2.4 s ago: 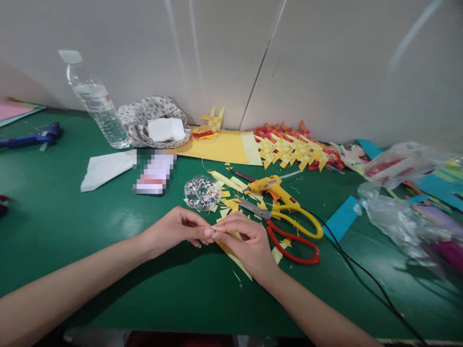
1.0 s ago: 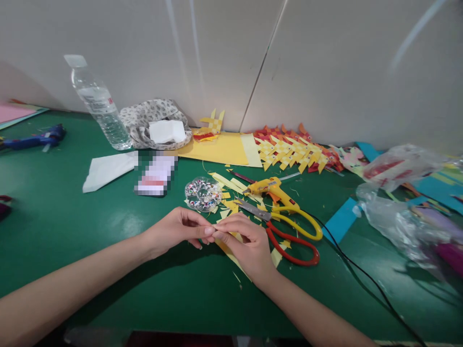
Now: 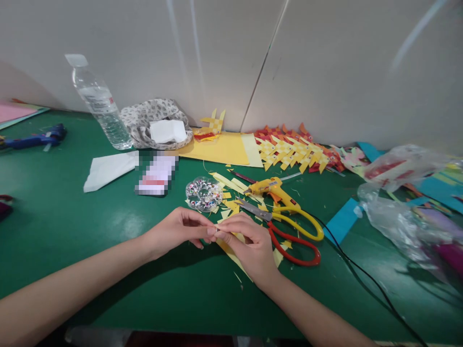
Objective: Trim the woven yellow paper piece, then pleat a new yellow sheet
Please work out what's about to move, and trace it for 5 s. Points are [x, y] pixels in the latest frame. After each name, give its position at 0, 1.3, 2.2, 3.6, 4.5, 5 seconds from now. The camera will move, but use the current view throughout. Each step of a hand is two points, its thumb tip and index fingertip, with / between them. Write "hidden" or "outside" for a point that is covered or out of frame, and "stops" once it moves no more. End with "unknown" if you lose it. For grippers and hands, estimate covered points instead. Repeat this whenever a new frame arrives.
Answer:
left hand: [218, 231]/[217, 235] [214, 239]/[206, 223] [215, 234]/[198, 220] [214, 234]/[196, 220] [200, 224]/[200, 223] [202, 225]/[209, 223]
right hand: [218, 232]/[217, 232] [218, 237]/[214, 239] [218, 235]/[214, 237] [219, 235]/[215, 237] [232, 234]/[230, 234] [222, 238]/[219, 240]

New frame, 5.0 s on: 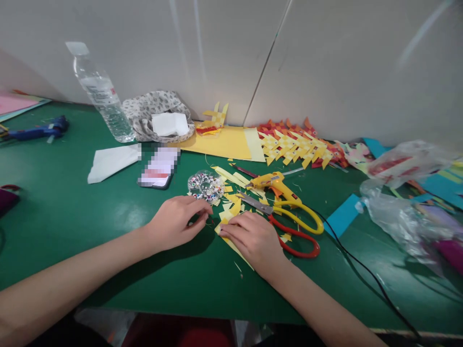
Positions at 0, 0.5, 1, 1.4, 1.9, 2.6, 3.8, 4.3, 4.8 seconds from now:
left hand: [204, 216]/[210, 215] [206, 223]/[208, 225] [205, 226]/[206, 228] [207, 227]/[210, 228] [206, 227]/[211, 227] [219, 227]/[219, 232] [221, 235]/[218, 236] [221, 235]/[219, 238] [208, 231]/[215, 231]
right hand: [224, 230]/[221, 231] [223, 228]/[220, 230] [223, 229]/[220, 228] [224, 229]/[219, 230] [225, 230]/[218, 229] [231, 232]/[222, 229] [226, 239]/[223, 223] [232, 235]/[243, 247] [234, 225]/[243, 241]

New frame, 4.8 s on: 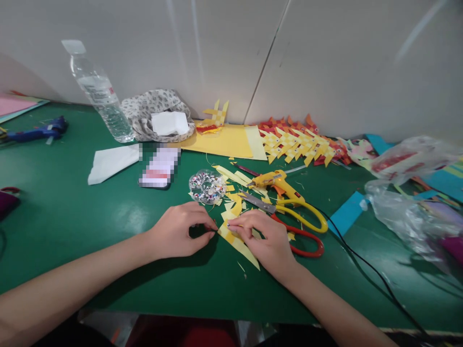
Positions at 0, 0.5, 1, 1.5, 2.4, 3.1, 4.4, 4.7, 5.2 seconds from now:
woven yellow paper fish: [234, 234] [233, 231] [233, 230] [233, 231] [235, 229] [239, 231] [237, 229] [239, 231] [248, 228]
left hand: [210, 232]/[217, 231] [205, 232]/[215, 235] [202, 236]/[218, 237] [201, 234]/[217, 234] [208, 239]/[226, 232] [210, 231]/[226, 228] [218, 238]/[224, 221] [218, 236]/[229, 225] [231, 218]/[229, 217]
right hand: [237, 225]/[246, 242] [227, 230]/[244, 241] [226, 230]/[243, 241] [228, 230]/[243, 243] [235, 226]/[250, 234] [247, 240]/[259, 232] [239, 249]/[248, 248] [241, 249]/[248, 251] [239, 264]/[247, 259]

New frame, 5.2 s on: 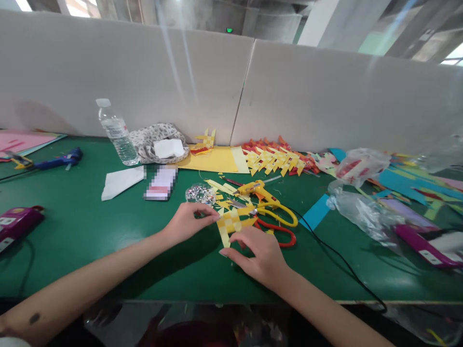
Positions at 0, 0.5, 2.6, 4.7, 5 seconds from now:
woven yellow paper fish: [231, 223] hidden [210, 159] [202, 156] [202, 155]
yellow paper sheet: [215, 160] [215, 160] [225, 160] [225, 144] [225, 142]
right hand: [224, 250]/[231, 247] [245, 246]/[244, 243] [239, 160]/[242, 160] [254, 136]/[256, 135] [255, 135]/[256, 131]

